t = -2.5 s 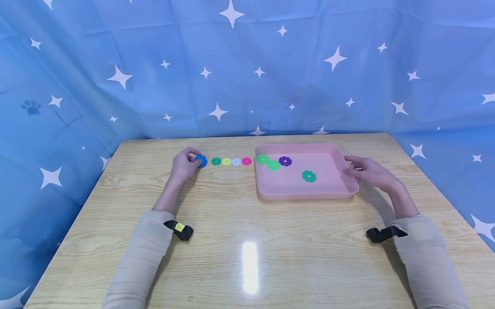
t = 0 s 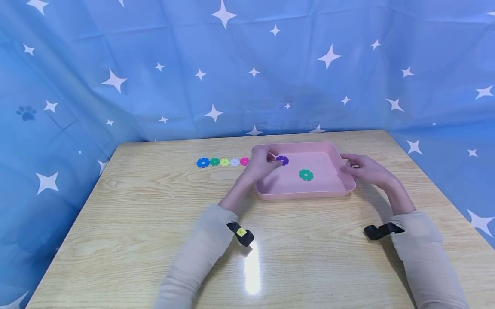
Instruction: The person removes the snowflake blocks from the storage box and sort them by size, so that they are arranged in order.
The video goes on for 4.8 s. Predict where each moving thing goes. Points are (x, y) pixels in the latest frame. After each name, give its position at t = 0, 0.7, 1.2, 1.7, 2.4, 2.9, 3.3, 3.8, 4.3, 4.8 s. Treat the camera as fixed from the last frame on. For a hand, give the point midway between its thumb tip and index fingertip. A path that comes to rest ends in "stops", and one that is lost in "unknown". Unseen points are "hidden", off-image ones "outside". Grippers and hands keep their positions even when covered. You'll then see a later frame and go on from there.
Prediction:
light green snowflake block: (272, 165) (274, 166) (282, 172) (287, 171) (266, 160) (238, 155) (214, 156) (192, 158) (189, 161) (190, 162)
left hand: (286, 159) (284, 164) (289, 170) (293, 173) (273, 162) (243, 156) (219, 155) (197, 158) (192, 160) (193, 161)

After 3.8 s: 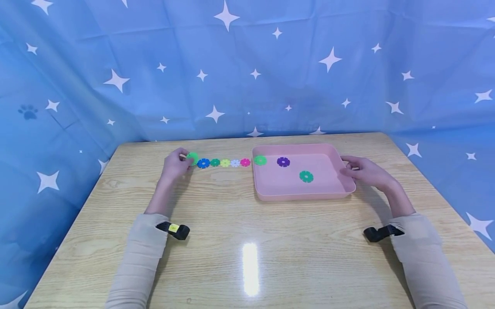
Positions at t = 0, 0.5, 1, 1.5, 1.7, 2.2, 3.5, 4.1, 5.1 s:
light green snowflake block: (260, 160) (260, 160) (260, 160) (260, 160) (260, 160) (260, 160) (260, 160) (275, 166) (276, 164)
left hand: (197, 158) (193, 160) (194, 161) (196, 156) (203, 154) (234, 152) (285, 159) (286, 166) (285, 161)

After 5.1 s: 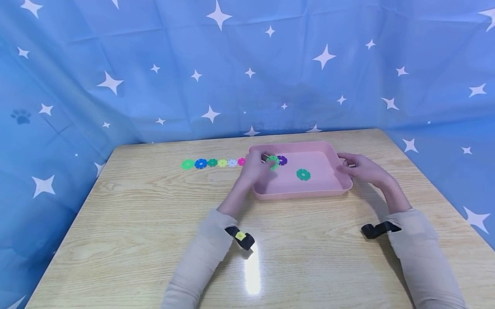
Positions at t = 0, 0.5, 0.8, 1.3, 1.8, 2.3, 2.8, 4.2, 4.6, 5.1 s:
light green snowflake block: (272, 163) (245, 156) (229, 153) (199, 155) (173, 162) (176, 165) stops
left hand: (281, 160) (253, 152) (235, 150) (205, 150) (180, 158) (179, 162) (178, 159) (249, 152) (267, 155) (283, 160)

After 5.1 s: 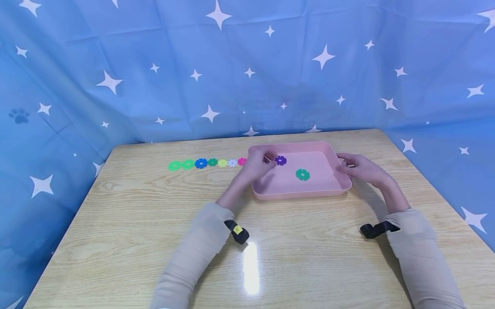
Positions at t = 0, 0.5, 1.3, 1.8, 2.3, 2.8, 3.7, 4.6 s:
purple snowflake block: (280, 160) (280, 160) (281, 167) (281, 161) (260, 154) (224, 153) (162, 163) (161, 168)
left hand: (282, 160) (288, 163) (288, 167) (286, 158) (265, 150) (228, 149) (165, 160) (163, 163)

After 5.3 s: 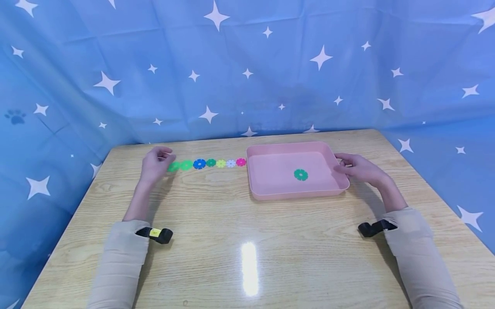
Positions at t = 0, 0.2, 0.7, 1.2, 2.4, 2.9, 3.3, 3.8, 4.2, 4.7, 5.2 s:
large teal green snowflake block: (301, 174) (301, 174) (301, 174) (301, 174) (301, 175) (299, 173) (296, 165) (266, 155) (236, 151) (202, 154) (172, 158)
left hand: (178, 153) (192, 152) (230, 148) (264, 151) (306, 169) (304, 172) (301, 162) (271, 149) (240, 146) (205, 149) (174, 153)

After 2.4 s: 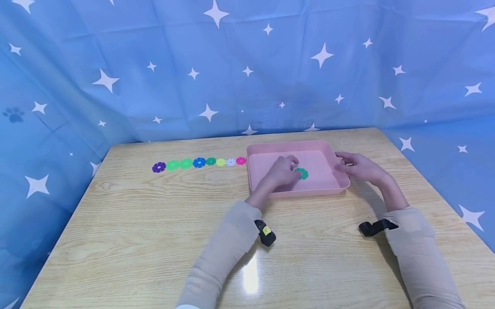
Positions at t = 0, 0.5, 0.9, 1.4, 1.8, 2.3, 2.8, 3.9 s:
large teal green snowflake block: (302, 173) (299, 172) (296, 164) (267, 153) (236, 150) (202, 152) (172, 156) (145, 167)
left hand: (306, 168) (305, 171) (301, 161) (272, 148) (241, 145) (205, 148) (174, 152) (146, 164)

